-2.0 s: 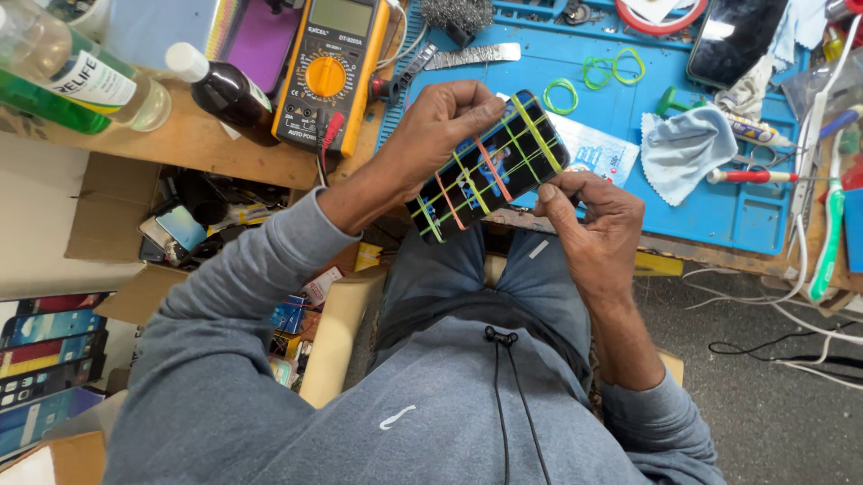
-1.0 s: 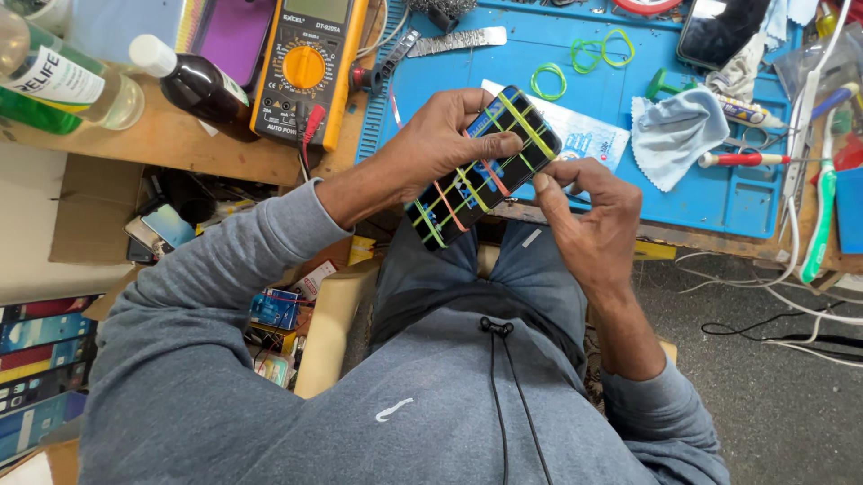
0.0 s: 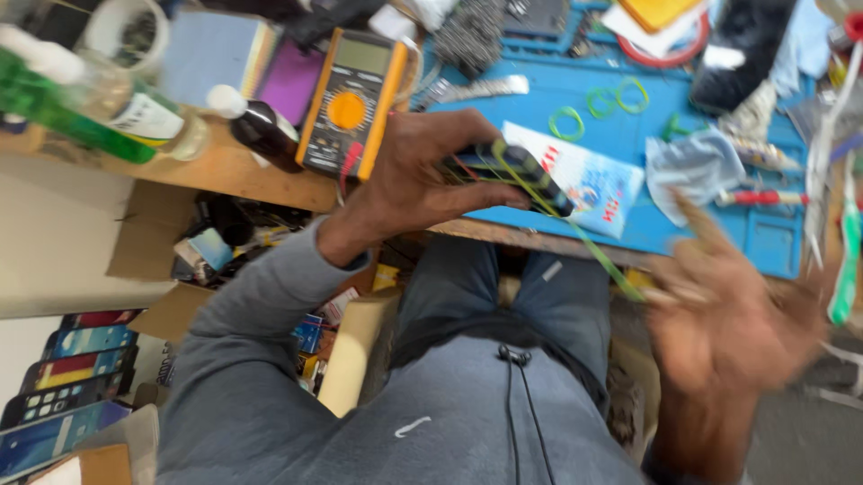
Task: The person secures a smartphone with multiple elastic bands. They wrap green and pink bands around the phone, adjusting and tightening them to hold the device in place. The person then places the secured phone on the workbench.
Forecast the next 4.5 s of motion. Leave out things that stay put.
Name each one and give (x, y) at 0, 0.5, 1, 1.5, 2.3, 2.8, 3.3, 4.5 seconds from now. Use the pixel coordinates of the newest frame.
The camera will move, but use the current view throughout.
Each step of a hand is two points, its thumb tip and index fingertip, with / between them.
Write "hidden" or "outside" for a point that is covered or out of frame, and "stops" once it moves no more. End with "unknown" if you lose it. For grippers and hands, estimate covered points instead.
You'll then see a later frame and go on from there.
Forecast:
black smartphone wrapped in elastic bands: (510, 175) (495, 202) (454, 154) (448, 138) (524, 118) (530, 122) (534, 125) (544, 134)
green elastic band: (580, 236) (507, 220) (521, 228) (542, 221) (547, 99) (550, 100) (555, 100) (565, 113)
left hand: (512, 203)/(498, 158) (536, 226)/(535, 176) (487, 155)/(483, 122) (470, 127)/(466, 101) (536, 95)/(519, 64) (540, 98)/(519, 66) (546, 104)/(528, 71) (537, 101)/(530, 92)
right hand: (833, 268)/(674, 218) (466, 324)/(481, 246) (520, 336)/(520, 303) (644, 321)/(615, 324) (533, 175)/(564, 161) (536, 170)/(566, 163) (538, 173)/(566, 164) (561, 165)/(581, 171)

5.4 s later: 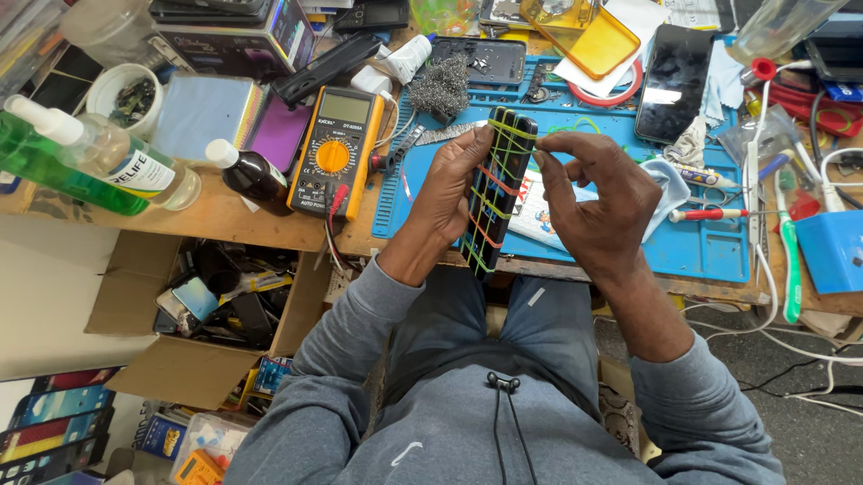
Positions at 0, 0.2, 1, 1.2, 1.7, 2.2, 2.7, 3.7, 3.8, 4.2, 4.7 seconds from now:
black smartphone wrapped in elastic bands: (498, 189) (499, 190) (505, 195) (504, 192) (512, 189) (518, 189) (494, 198) (504, 227) (506, 226) (509, 211) (508, 223)
green elastic band: (510, 145) (512, 148) (520, 166) (521, 165) (532, 164) (539, 167) (501, 154) (514, 178) (514, 180) (507, 176) (515, 186)
left hand: (484, 129)/(511, 134) (488, 132)/(512, 137) (497, 152)/(497, 154) (505, 153)/(495, 150) (520, 153)/(503, 150) (518, 155)/(503, 152) (482, 141)/(503, 146) (495, 167)/(519, 180) (493, 165)/(518, 175) (473, 159)/(491, 162) (477, 164)/(500, 165)
right hand: (538, 155)/(551, 142) (537, 158)/(553, 144) (541, 174)/(557, 130) (542, 181)/(551, 141) (553, 182)/(560, 144) (574, 186)/(565, 148) (547, 201)/(556, 186) (527, 198)/(546, 152) (529, 203)/(547, 161) (543, 190)/(552, 166) (553, 195)/(563, 181)

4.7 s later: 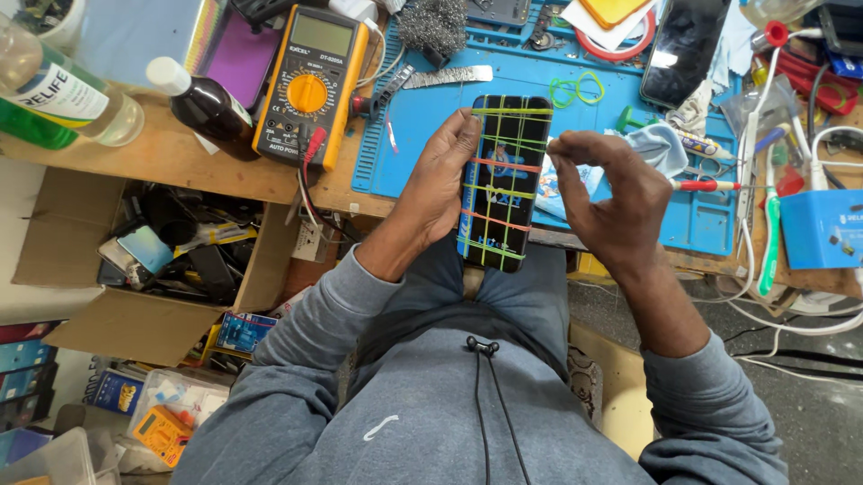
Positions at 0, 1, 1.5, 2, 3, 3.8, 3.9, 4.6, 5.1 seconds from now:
black smartphone wrapped in elastic bands: (503, 183) (499, 190) (491, 198) (497, 198) (495, 203) (497, 206) (495, 206) (486, 200) (485, 202)
green elastic band: (516, 141) (505, 150) (512, 156) (516, 155) (520, 160) (518, 163) (517, 163) (514, 164) (508, 166)
left hand: (475, 114)/(499, 118) (519, 173)/(500, 119) (509, 176)/(509, 137) (519, 177)/(509, 136) (522, 184)/(509, 123) (514, 173)/(487, 127) (514, 174)/(485, 128) (507, 175)/(478, 119) (509, 180)/(483, 122)
right hand: (556, 155)/(571, 139) (532, 166)/(525, 150) (559, 162)/(549, 135) (557, 155)/(550, 114) (555, 146)/(546, 123) (568, 159)/(563, 142) (564, 160)/(561, 144) (557, 172)/(565, 173) (531, 176)/(538, 168)

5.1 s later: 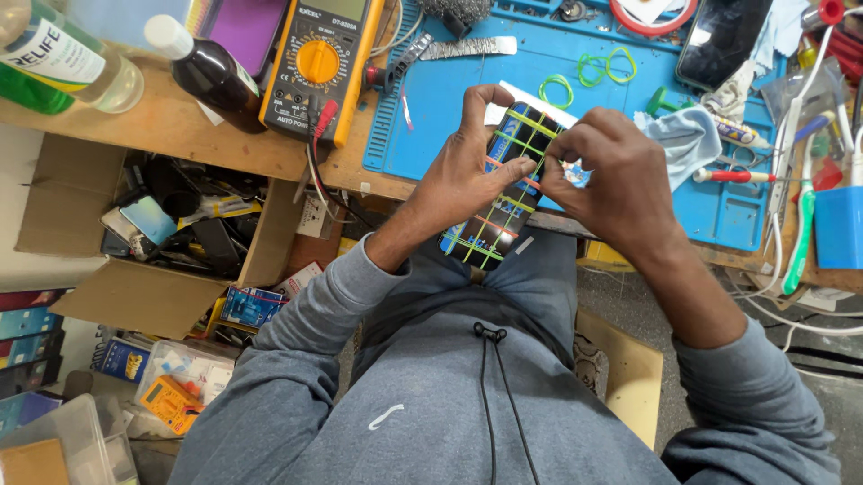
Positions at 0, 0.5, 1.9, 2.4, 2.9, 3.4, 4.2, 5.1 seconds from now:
black smartphone wrapped in elastic bands: (502, 186) (500, 189) (499, 175) (477, 175) (440, 130) (482, 150) (340, 274) (266, 254)
dark brown bottle with white cap: (212, 78) (212, 78) (212, 78) (212, 78) (212, 78) (212, 78) (101, 119) (119, 92)
green elastic band: (529, 148) (528, 149) (528, 154) (537, 186) hidden hidden hidden hidden
left hand: (528, 163)/(504, 100) (534, 170)/(509, 103) (497, 116)/(513, 129) (504, 162)/(496, 119) (455, 99)/(450, 72) (484, 126)/(486, 94) (309, 259)/(326, 213) (229, 242)/(237, 209)
right hand: (552, 161)/(561, 152) (549, 164)/(560, 157) (555, 176)/(553, 187) (570, 232)/(581, 217) (696, 277)/(710, 247) (542, 215)/(533, 192) (148, 151)/(110, 94) (138, 98)/(136, 69)

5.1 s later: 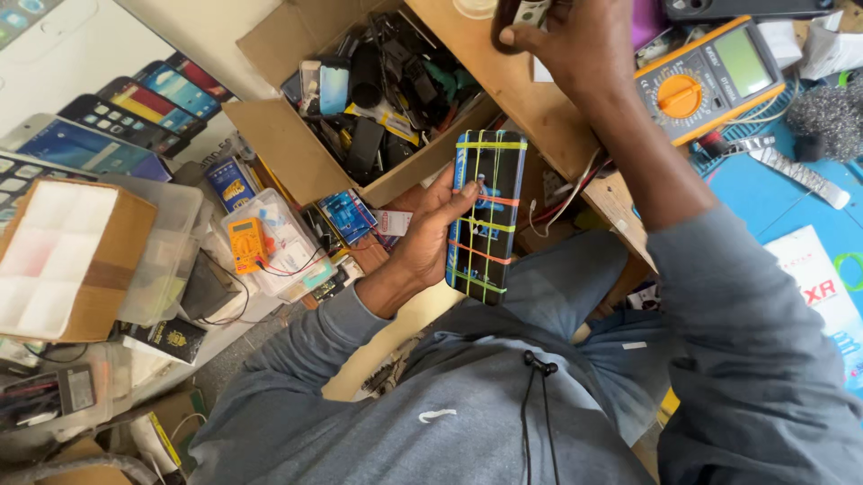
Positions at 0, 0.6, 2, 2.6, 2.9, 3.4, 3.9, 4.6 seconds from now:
black smartphone wrapped in elastic bands: (485, 217) (620, 257) (694, 272) (704, 278) (782, 284) (784, 289) (776, 292) outside
dark brown bottle with white cap: (523, 16) (559, 3) stops
green elastic band: outside outside outside (858, 272) outside outside outside outside
left hand: (472, 188)/(489, 163) (634, 218)/(660, 203) (714, 226)/(740, 212) (725, 233)/(756, 222) (820, 232)/(861, 241) (821, 236)/(853, 246) (807, 240)/(832, 250) outside
right hand: (507, 24)/(533, 1) outside outside outside outside outside outside outside

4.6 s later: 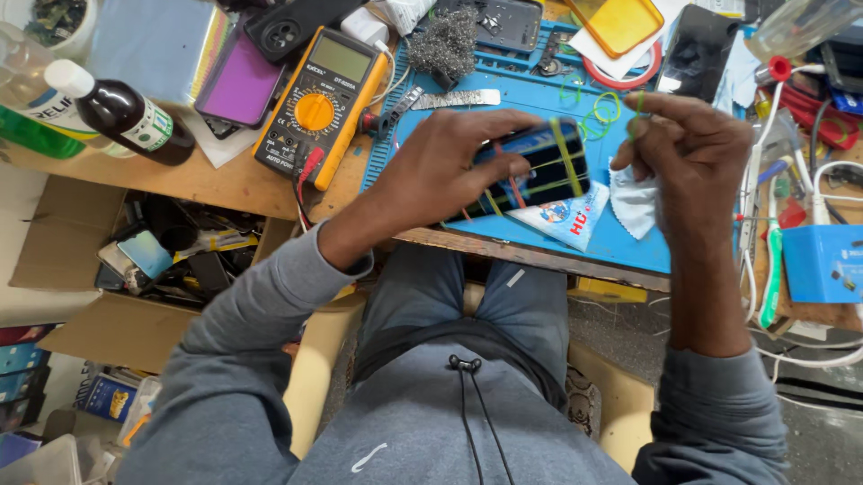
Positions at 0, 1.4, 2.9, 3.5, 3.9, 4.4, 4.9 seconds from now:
black smartphone wrapped in elastic bands: (510, 172) (500, 179) (440, 137) (468, 150) (446, 211) (440, 160) (435, 145)
green elastic band: (635, 115) (546, 160) (626, 270) (613, 229) (570, 234) (510, 239) (525, 239)
left hand: (521, 171)/(530, 132) (513, 144)/(512, 121) (463, 113)/(465, 91) (493, 169)/(472, 133) (509, 262)/(511, 221) (476, 174)/(482, 135) (461, 145)/(461, 109)
right hand: (633, 120)/(626, 100) (559, 188)/(557, 182) (695, 316)/(716, 317) (803, 328)/(720, 243) (629, 322)/(522, 246) (513, 360)/(519, 316) (667, 349)/(602, 351)

